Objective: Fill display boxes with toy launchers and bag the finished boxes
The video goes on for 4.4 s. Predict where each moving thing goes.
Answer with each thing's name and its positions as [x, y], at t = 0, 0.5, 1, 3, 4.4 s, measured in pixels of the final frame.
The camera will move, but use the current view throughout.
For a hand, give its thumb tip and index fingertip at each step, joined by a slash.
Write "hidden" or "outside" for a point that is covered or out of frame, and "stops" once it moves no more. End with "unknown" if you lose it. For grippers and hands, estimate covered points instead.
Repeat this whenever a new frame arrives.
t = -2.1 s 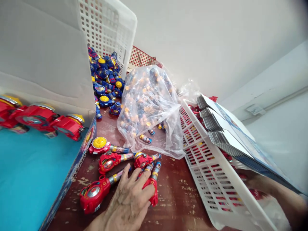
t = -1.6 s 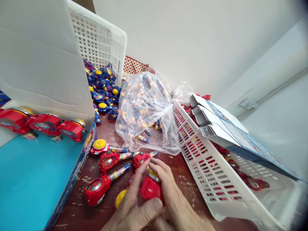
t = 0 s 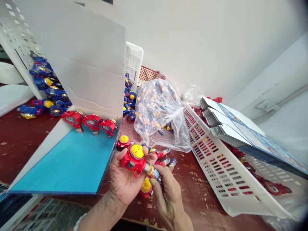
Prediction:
red toy launcher with yellow top: [135, 160] [140, 161] [151, 156] hidden [151, 158]
red toy launcher with yellow top: hidden hidden hidden [226, 158] [140, 173]
clear candy tube with blue cap: [154, 174] [153, 176] [160, 171] hidden [161, 157]
left hand: [130, 149]/[138, 148] [139, 150]/[146, 146] [148, 146]/[152, 142] [167, 164]/[168, 151] [151, 171]/[148, 166]
right hand: [155, 179]/[152, 167] [152, 176]/[150, 181] [164, 171]/[158, 171] [212, 159]/[221, 148] [164, 177]/[159, 166]

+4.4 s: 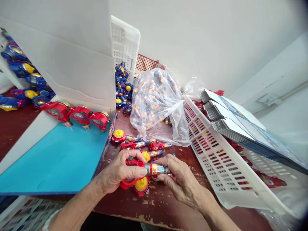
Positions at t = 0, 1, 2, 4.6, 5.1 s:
red toy launcher with yellow top: [132, 172] [140, 172] [154, 164] hidden [167, 158]
blue toy launcher with yellow top: hidden hidden hidden [131, 109] [126, 126]
clear candy tube with blue cap: [160, 169] [164, 171] [171, 159] hidden [178, 157]
left hand: [145, 170]/[143, 164] [152, 178]/[150, 171] [154, 170]/[160, 158] unknown
right hand: [160, 176]/[154, 165] [170, 168]/[166, 172] [176, 162]/[175, 151] [133, 112]/[132, 107] [159, 125]/[157, 128]

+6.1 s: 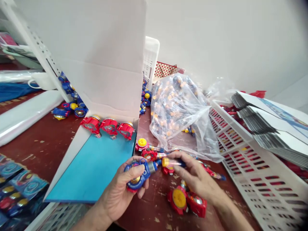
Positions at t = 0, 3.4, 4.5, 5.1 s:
blue toy launcher with yellow top: [137, 173] [154, 205] stops
blue toy launcher with yellow top: hidden [166, 156] [145, 175] [149, 188]
blue toy launcher with yellow top: hidden [167, 137] [161, 175] [161, 175]
clear candy tube with blue cap: [172, 162] [170, 190] stops
left hand: [144, 165]/[144, 162] [159, 183]/[149, 160] [151, 167]/[149, 161] [163, 186]/[153, 177]
right hand: [176, 163]/[170, 156] [170, 161]/[164, 147] [179, 125]/[181, 126] [183, 200]/[178, 185]

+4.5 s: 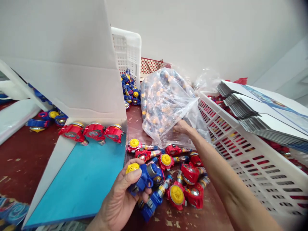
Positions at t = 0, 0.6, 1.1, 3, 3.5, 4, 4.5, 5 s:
blue toy launcher with yellow top: [138, 177] [141, 190] [140, 209] [157, 149] stops
blue toy launcher with yellow top: [154, 173] [154, 173] [154, 173] [153, 172] [142, 166] [130, 185] [120, 203] [121, 193]
clear candy tube with blue cap: hidden [175, 185] [175, 203] [165, 169] stops
clear candy tube with blue cap: hidden hidden hidden hidden [174, 165] [167, 193] [157, 202] [151, 201]
left hand: [141, 169]/[140, 163] [154, 187]/[144, 179] [156, 211]/[150, 206] [156, 175]/[161, 155] [146, 157]/[140, 151] [142, 176]/[136, 163] [132, 188]/[126, 175] [136, 182]/[132, 171]
right hand: [170, 120]/[172, 121] [176, 197]/[169, 183] [168, 219]/[164, 204] [172, 122]/[173, 122] [176, 169]/[177, 160] [166, 198]/[162, 191] [160, 189]/[163, 202] [150, 198]/[147, 211]

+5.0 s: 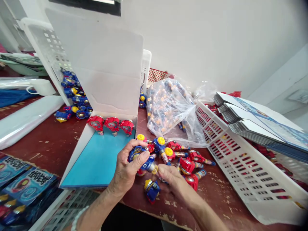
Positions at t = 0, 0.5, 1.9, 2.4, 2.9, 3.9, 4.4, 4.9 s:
blue toy launcher with yellow top: [140, 157] [140, 151] hidden hidden [153, 159] [159, 166] stops
blue toy launcher with gold emblem: hidden hidden hidden hidden [161, 115] [138, 144] [138, 149] [141, 167]
blue toy launcher with yellow top: hidden hidden hidden hidden [153, 118] [146, 135] [148, 141] [151, 148]
clear candy tube with blue cap: [157, 171] [158, 162] hidden hidden [165, 168] [176, 177] stops
left hand: [150, 151]/[146, 147] [149, 147]/[145, 143] [149, 139]/[149, 135] unknown
right hand: [157, 167]/[153, 180] [160, 161]/[157, 164] [131, 105]/[132, 97] unknown

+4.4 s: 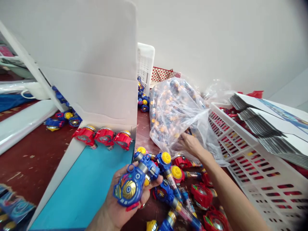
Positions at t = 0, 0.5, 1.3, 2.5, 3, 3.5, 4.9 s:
blue toy launcher with gold emblem: [130, 188] [135, 219] [144, 227] [157, 194] [160, 184] [160, 184] hidden
blue toy launcher with yellow top: [147, 167] [152, 176] [158, 179] [154, 161] [154, 156] [151, 156] [152, 191]
clear candy tube with blue cap: hidden [175, 191] [178, 203] [173, 170] [172, 170] [172, 170] hidden
left hand: [139, 165]/[144, 170] [151, 184]/[155, 177] [159, 193]/[162, 168] [161, 170]/[158, 154] [158, 158]/[158, 147] [159, 156]/[155, 147] [164, 192]/[166, 183]
right hand: [180, 140]/[177, 138] [175, 206]/[169, 191] [179, 211]/[176, 208] [190, 150]/[186, 149] [158, 141]/[160, 141] [171, 141]/[172, 138] [182, 191]/[178, 193]

